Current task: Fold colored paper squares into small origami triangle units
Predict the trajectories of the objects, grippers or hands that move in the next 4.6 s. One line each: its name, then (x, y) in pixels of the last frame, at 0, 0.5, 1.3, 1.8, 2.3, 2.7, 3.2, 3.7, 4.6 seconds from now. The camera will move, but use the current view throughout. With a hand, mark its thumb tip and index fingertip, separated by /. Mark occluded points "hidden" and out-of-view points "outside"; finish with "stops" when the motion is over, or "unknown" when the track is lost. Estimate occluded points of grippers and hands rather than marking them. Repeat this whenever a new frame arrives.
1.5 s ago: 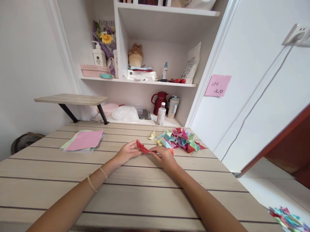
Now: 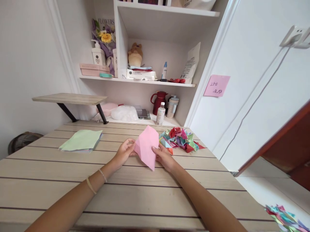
pink paper square: (147, 146) (145, 155) (141, 147) (142, 153) (144, 156) (146, 151) (146, 149) (141, 157) (145, 152)
left hand: (136, 145)/(135, 143) (140, 152)/(141, 149) (128, 139)/(133, 139) (139, 150)/(137, 141) (142, 157)/(138, 142) (142, 154)/(143, 150) (145, 158)/(144, 159) (139, 149)/(143, 150) (144, 156)/(137, 139)
right hand: (152, 149)/(151, 142) (154, 148)/(152, 144) (157, 154)/(149, 146) (148, 160)/(144, 156) (148, 159)/(145, 155) (148, 161)/(147, 158) (152, 150)/(152, 140) (148, 162)/(144, 156) (149, 151)/(148, 147)

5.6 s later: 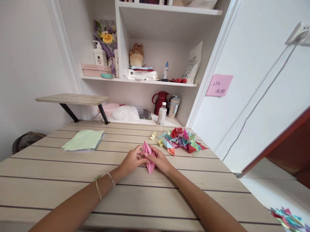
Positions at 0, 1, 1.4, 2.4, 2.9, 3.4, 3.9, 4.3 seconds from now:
pink paper square: (148, 157) (146, 154) (145, 155) (147, 155) (146, 155) (145, 153) (143, 153) (145, 158)
left hand: (149, 161)/(147, 149) (145, 158)/(146, 146) (145, 165)/(147, 146) (146, 160)/(147, 149) (143, 155)/(142, 154) (141, 151)/(142, 148) (145, 157)/(145, 153) (145, 158)/(146, 160)
right hand: (147, 156)/(146, 145) (151, 158)/(148, 148) (151, 159)/(146, 152) (154, 154)/(151, 152) (152, 157)/(150, 153) (152, 152)/(150, 151) (150, 155)/(146, 151) (149, 158)/(147, 160)

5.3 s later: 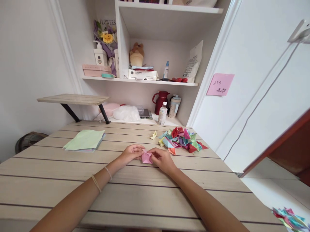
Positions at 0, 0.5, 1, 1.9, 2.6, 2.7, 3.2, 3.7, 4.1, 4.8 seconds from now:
left hand: (144, 153)/(144, 150) (144, 153)/(142, 148) (145, 154)/(142, 152) (146, 157)/(147, 152) (146, 156)/(147, 154) (146, 156)/(146, 152) (146, 154)/(146, 155) (146, 155)/(148, 158) (145, 154)/(147, 157) (145, 154)/(146, 157)
right hand: (153, 157)/(148, 154) (148, 162)/(146, 156) (149, 158)/(147, 154) (150, 155)/(147, 151) (150, 157)/(149, 155) (151, 156)/(149, 155) (151, 155)/(149, 154) (150, 156)/(148, 156) (150, 154)/(149, 155) (150, 157)/(149, 157)

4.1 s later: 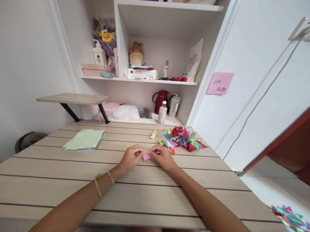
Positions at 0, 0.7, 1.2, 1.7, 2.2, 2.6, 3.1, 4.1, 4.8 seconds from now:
pink paper square: (146, 156) (145, 158) (145, 158) (144, 157) (144, 158) (146, 153) (144, 155) (143, 148) (155, 138)
left hand: (145, 153)/(146, 156) (145, 153)/(145, 157) (147, 157)/(147, 158) (144, 153)/(144, 155) (142, 148)/(142, 149) (145, 157)/(147, 149) (146, 159)/(146, 148) (140, 147)/(143, 141) (106, 143)/(103, 141)
right hand: (150, 153)/(149, 154) (149, 156)/(148, 157) (149, 159)/(148, 158) (149, 159)/(147, 159) (148, 158)/(146, 159) (151, 153)/(150, 154) (148, 157)/(147, 157) (151, 153)/(147, 152) (165, 144)/(165, 135)

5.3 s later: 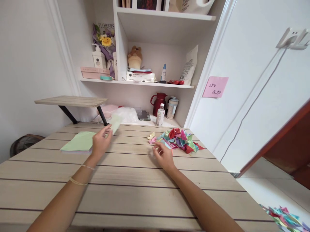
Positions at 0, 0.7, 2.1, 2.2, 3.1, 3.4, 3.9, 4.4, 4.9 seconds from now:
light green paper square: (115, 123) (144, 151) (142, 153) (142, 152) (140, 155) (145, 154) (143, 151) (144, 155) (144, 156)
left hand: (113, 133)/(111, 126) (135, 147)/(134, 148) (141, 155)/(140, 145) (141, 155)/(141, 145) (139, 151)/(144, 150) (143, 158)/(146, 149) (144, 160)/(137, 140) (145, 160)/(140, 141) (143, 157)/(139, 140)
right hand: (155, 150)/(154, 143) (156, 147)/(151, 146) (147, 161)/(145, 160) (147, 159)/(146, 159) (147, 160)/(147, 158) (149, 154)/(151, 152) (147, 155)/(148, 149) (145, 157)/(146, 148) (147, 155)/(146, 148)

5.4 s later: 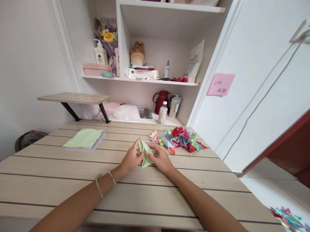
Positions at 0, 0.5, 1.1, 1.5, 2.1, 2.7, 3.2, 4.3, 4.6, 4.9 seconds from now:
left hand: (145, 153)/(144, 141) (144, 152)/(148, 145) (140, 152)/(144, 143) (138, 151)/(143, 144) (144, 154)/(144, 150) (142, 149)/(142, 147) (146, 155)/(146, 153) (146, 155)/(145, 153) (146, 157)/(145, 149) (147, 156)/(144, 150)
right hand: (148, 154)/(147, 147) (149, 153)/(147, 146) (149, 155)/(144, 145) (149, 156)/(144, 146) (152, 154)/(152, 149) (152, 152)/(150, 148) (150, 154)/(146, 151) (152, 153)/(149, 151) (154, 151)/(154, 149) (152, 152)/(152, 150)

